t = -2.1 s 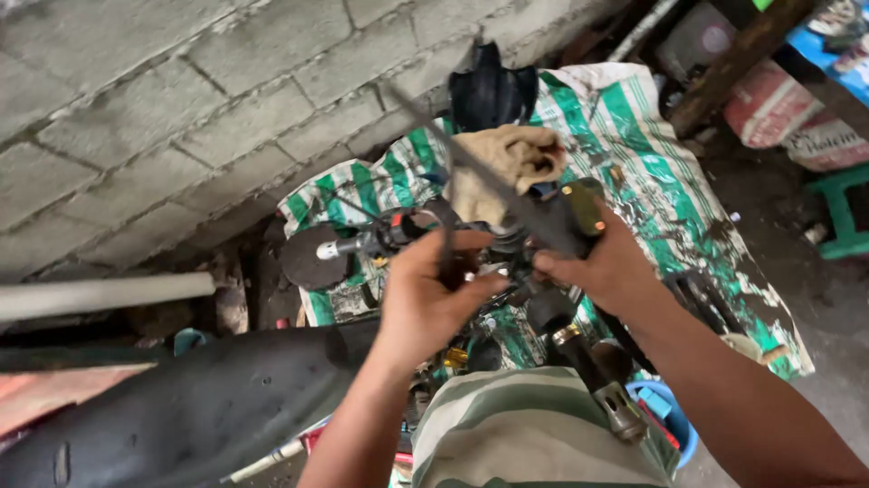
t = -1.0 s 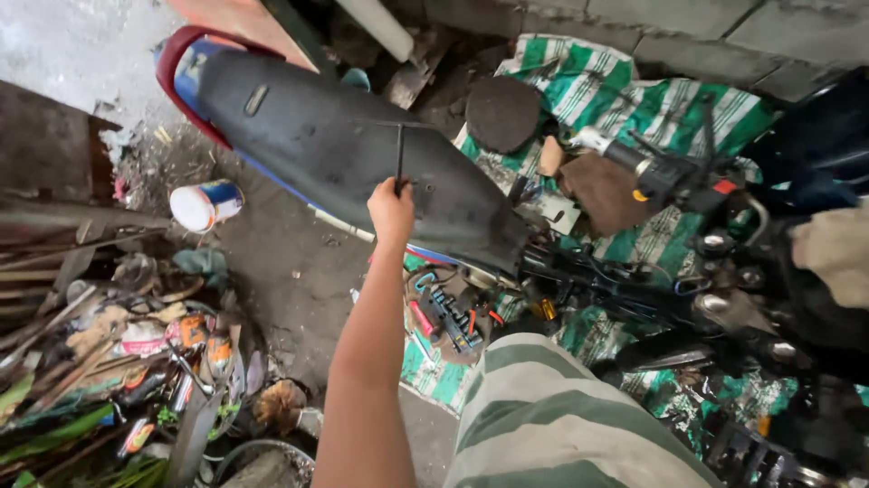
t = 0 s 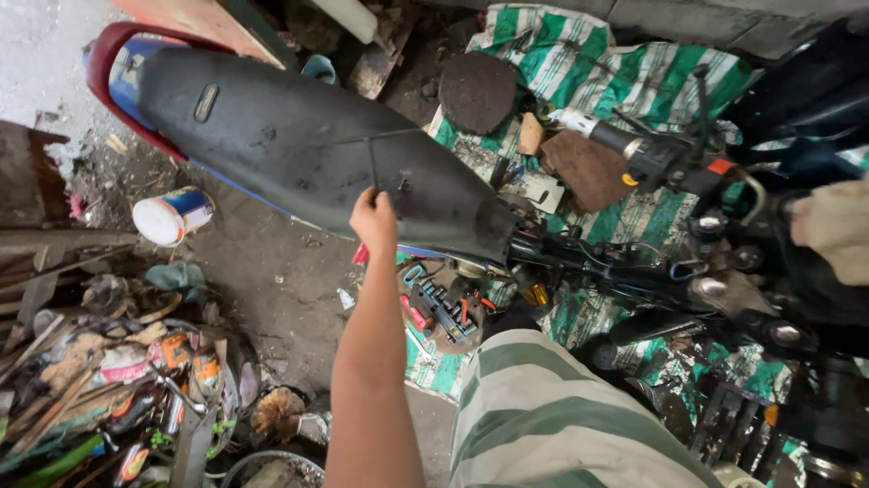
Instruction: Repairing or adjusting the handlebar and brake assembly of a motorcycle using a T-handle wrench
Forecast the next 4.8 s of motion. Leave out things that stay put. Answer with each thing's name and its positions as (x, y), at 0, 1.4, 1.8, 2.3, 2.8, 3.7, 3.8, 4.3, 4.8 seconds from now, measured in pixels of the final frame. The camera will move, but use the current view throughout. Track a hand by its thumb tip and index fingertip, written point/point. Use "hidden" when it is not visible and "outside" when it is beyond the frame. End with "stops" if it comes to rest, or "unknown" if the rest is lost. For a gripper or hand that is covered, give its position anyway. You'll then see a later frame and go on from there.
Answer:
black T-handle wrench: (372, 163) outside outside outside outside hidden hidden outside outside
left hand: (382, 189)/(376, 183) outside outside outside outside unknown
right hand: (835, 209)/(825, 211) outside outside outside outside outside outside outside outside

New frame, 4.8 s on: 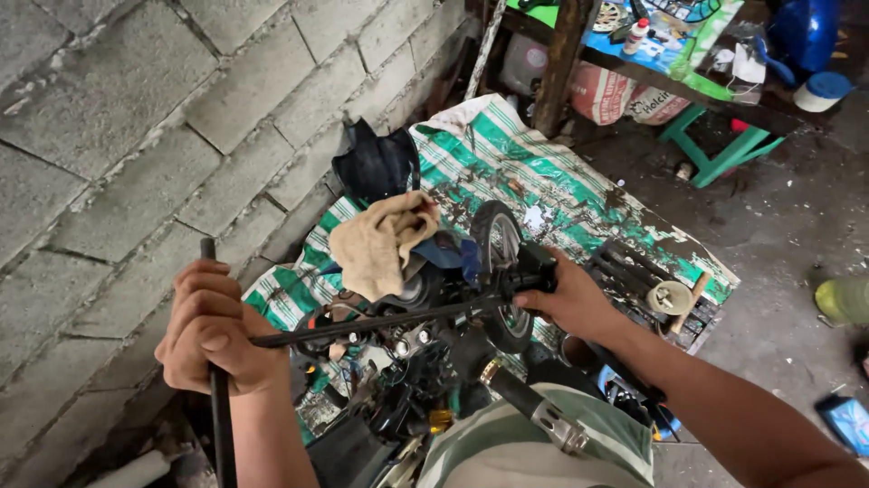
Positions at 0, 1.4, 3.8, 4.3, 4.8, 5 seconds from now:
black T-handle wrench: (356, 325) (381, 286) outside outside outside outside
black brake master cylinder with lever: (530, 274) (578, 222) hidden hidden hidden hidden
left hand: (216, 331)/(246, 337) (231, 302)/(254, 315) outside outside outside outside
right hand: (517, 297)/(538, 252) (560, 256)/(595, 200) unknown

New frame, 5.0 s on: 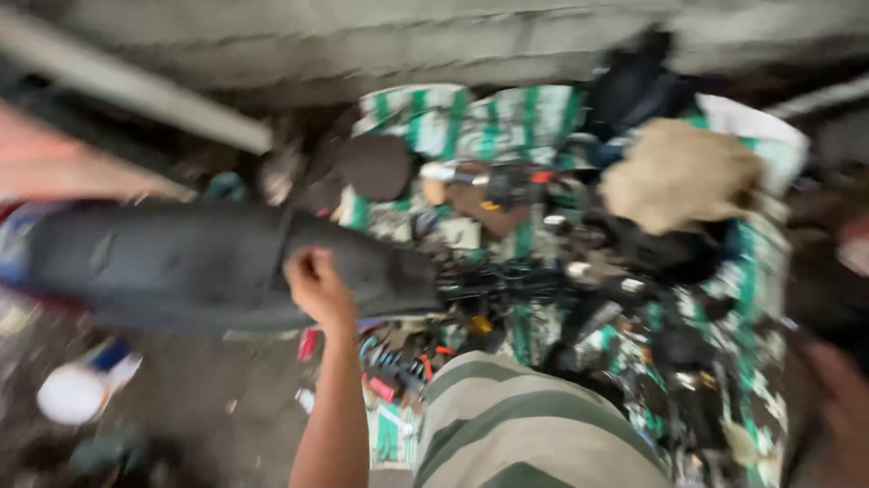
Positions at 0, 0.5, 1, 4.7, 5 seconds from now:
black T-handle wrench: (285, 233) (285, 233) (285, 233) hidden (519, 289)
black brake master cylinder with lever: hidden (856, 359) (860, 366) outside (858, 350)
left hand: (319, 257)/(317, 259) (785, 354)/(847, 344) (839, 371)/outside unknown
right hand: (750, 323)/(826, 270) (781, 368)/(858, 314) (789, 372)/(860, 321) outside/(828, 318) (831, 388)/(831, 331)

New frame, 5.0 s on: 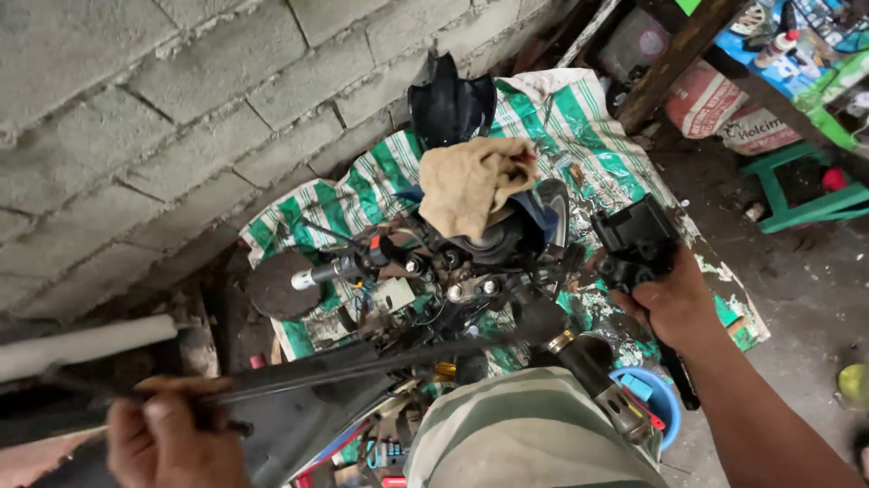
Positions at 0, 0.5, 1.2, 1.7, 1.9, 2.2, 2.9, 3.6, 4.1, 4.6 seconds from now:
black T-handle wrench: (346, 373) (404, 291) (412, 283) (431, 283) (437, 281) (431, 283) (429, 297) (439, 299) (453, 287) (434, 291)
black brake master cylinder with lever: (635, 247) (636, 236) (637, 238) (630, 248) (633, 247) (640, 248) (667, 250) (692, 264) (704, 255) (693, 258)
left hand: (169, 386)/(185, 383) (213, 290)/(216, 305) (232, 293)/(230, 311) (263, 322)/(295, 300) (289, 325)/(325, 298) (264, 306)/(301, 298) (250, 309)/(291, 315) (240, 320)/(263, 327) (347, 311)/(344, 289) (326, 313)/(338, 298)
right hand: (635, 287)/(617, 241) (626, 268)/(635, 266) (609, 277)/(642, 220) (592, 295)/(638, 229) (597, 289)/(658, 213) (653, 245)/(631, 224) (628, 290)/(662, 216) (634, 298)/(703, 227) (660, 282)/(710, 218) (646, 288)/(699, 224)

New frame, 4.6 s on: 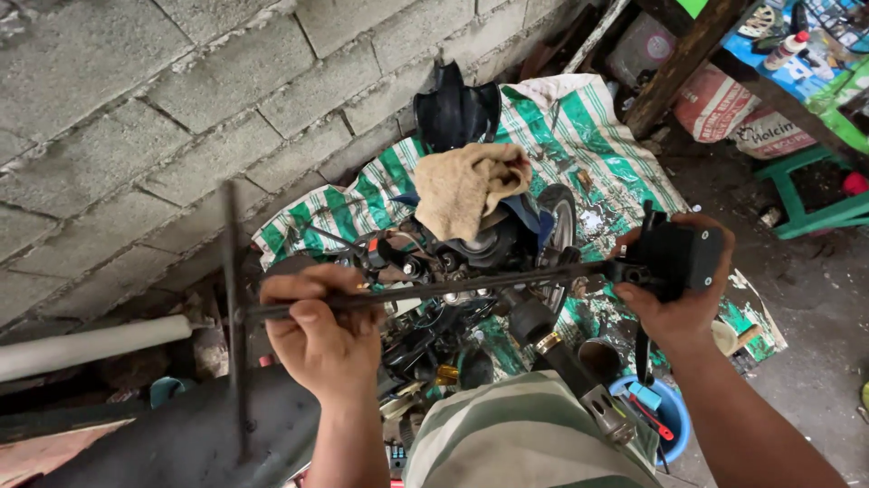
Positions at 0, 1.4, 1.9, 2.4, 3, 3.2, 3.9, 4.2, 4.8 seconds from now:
black T-handle wrench: (414, 291) (204, 431) (225, 432) (218, 420) stops
black brake master cylinder with lever: (668, 262) hidden hidden hidden (597, 271) (603, 272) (608, 260) stops
left hand: (301, 309)/(317, 297) (148, 481)/(163, 484) (179, 467)/(195, 474) (253, 391)/(255, 384) (526, 301)/(534, 294) (534, 299)/(539, 285) (545, 286)/(555, 276) (554, 279)/(560, 265) (544, 286)/(547, 274)

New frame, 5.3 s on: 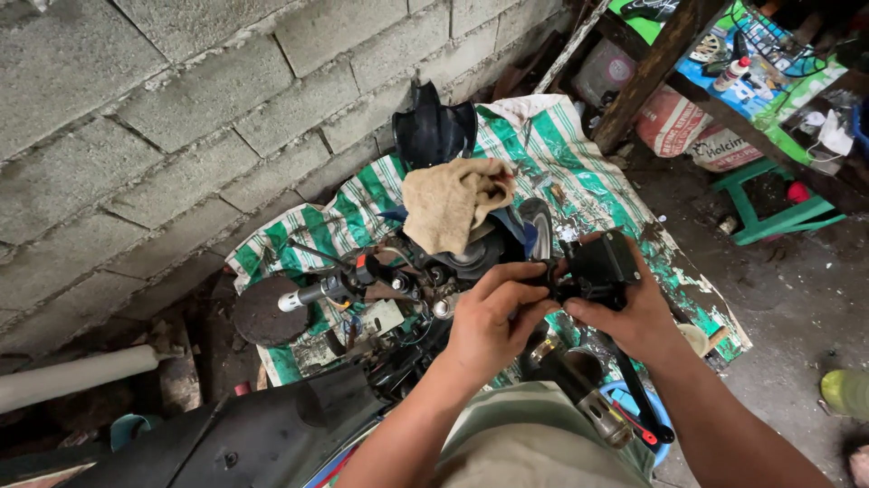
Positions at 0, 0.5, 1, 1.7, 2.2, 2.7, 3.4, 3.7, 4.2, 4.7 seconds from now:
black brake master cylinder with lever: (597, 270) (550, 261) (414, 287) (380, 319) (389, 322) (389, 324) (383, 334) (372, 332) (343, 356) (352, 348)
left hand: (553, 300)/(549, 290) (509, 302)/(495, 291) (383, 356)/(366, 349) (340, 402)/(334, 396) (350, 394)/(339, 395) (348, 399)/(336, 396) (346, 413)/(334, 411) (329, 423)/(323, 417) (311, 445)/(298, 446) (318, 416)/(315, 408)
right hand: (568, 305)/(584, 239) (517, 315)/(528, 242) (412, 343)/(390, 271) (382, 372)/(362, 318) (389, 365)/(375, 316) (387, 371)/(372, 317) (382, 379)/(365, 329) (374, 378)/(354, 326) (352, 402)/(328, 352) (354, 397)/(339, 346)

